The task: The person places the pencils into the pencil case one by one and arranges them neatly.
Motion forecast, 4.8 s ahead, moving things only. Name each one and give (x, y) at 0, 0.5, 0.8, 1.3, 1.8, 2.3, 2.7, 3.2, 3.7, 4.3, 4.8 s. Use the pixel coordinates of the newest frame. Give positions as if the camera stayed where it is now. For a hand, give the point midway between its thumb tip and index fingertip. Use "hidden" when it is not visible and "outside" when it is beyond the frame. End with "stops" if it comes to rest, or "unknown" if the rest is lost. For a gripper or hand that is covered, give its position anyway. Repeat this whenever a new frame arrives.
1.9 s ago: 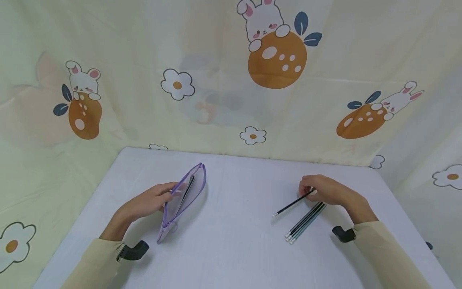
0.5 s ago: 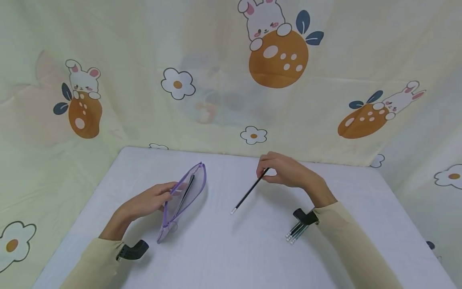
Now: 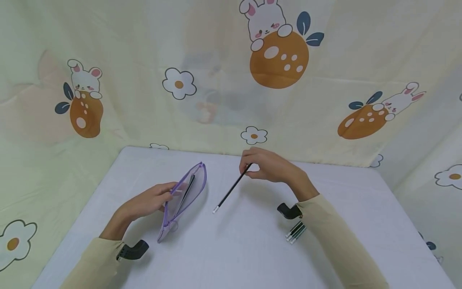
black pencil with white tip: (232, 188) (217, 187) (210, 185) (200, 186) (194, 191) (190, 194) (185, 196) stops
right hand: (252, 175) (237, 172) (230, 171) (223, 171) (216, 175) (208, 181) (208, 180) (222, 178) (243, 179) (269, 183) (288, 190)

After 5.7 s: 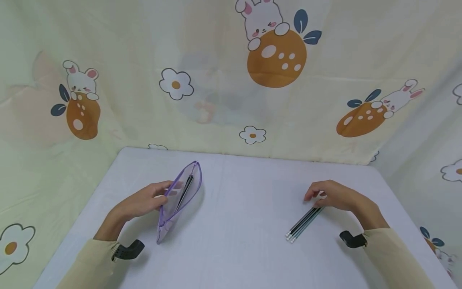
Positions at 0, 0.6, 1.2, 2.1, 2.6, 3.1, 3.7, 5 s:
black pencil with white tip: (303, 218) (306, 215) (302, 214) (299, 213) (296, 210) (287, 206) (277, 202) (218, 182)
right hand: (314, 201) (317, 204) (316, 204) (314, 205) (313, 202) (305, 197) (296, 193) (240, 170)

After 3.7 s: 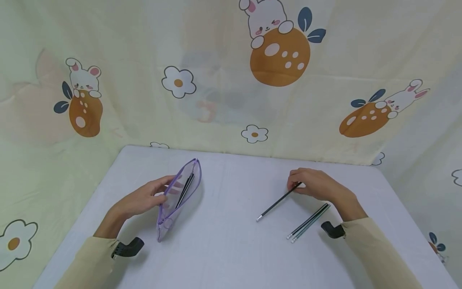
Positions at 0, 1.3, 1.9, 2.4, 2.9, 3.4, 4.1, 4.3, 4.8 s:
black pencil with white tip: (279, 201) (219, 181) (199, 184) (190, 192) (185, 194) stops
right hand: (298, 192) (242, 169) (223, 169) (209, 177) (205, 180) (207, 177) (242, 182) (257, 186) (287, 193)

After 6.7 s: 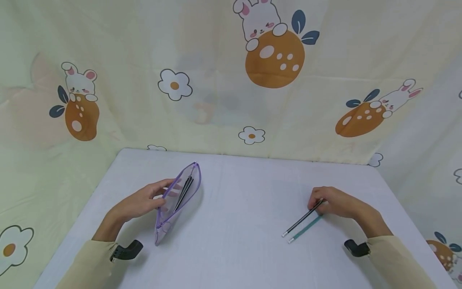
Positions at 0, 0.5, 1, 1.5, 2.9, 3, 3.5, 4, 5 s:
black pencil with white tip: (303, 218) (298, 214) (298, 213) (292, 207) (255, 189) (251, 189) (233, 185) (218, 185) (194, 189)
right hand: (317, 208) (316, 208) (313, 204) (308, 198) (273, 181) (269, 180) (254, 176) (239, 173) (217, 174)

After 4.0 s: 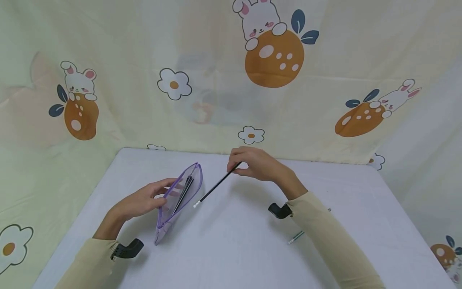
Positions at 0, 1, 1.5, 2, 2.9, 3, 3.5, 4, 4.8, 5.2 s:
black pencil with white tip: (217, 185) (193, 189) (187, 196) (184, 197) (181, 198) (181, 198) (181, 198) (181, 198) hidden hidden
teal pencil with white tip: (297, 237) (297, 237) (297, 237) (297, 237) (297, 237) (297, 237) (297, 237) (297, 237) (309, 225) (307, 223)
right hand: (239, 173) (217, 174) (207, 181) (203, 182) (243, 186) (250, 189) (282, 203) (309, 213) (323, 215) (323, 214)

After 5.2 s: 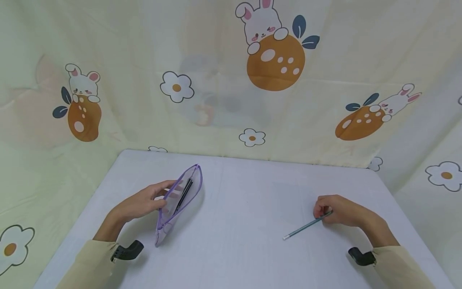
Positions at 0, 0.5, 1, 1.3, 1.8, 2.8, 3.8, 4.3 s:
teal pencil with white tip: (308, 226) (306, 225) (299, 217) (292, 210) (275, 199) (242, 185) (212, 183) (198, 189)
right hand: (324, 217) (323, 216) (318, 209) (310, 204) (292, 193) (262, 178) (234, 172) (222, 175)

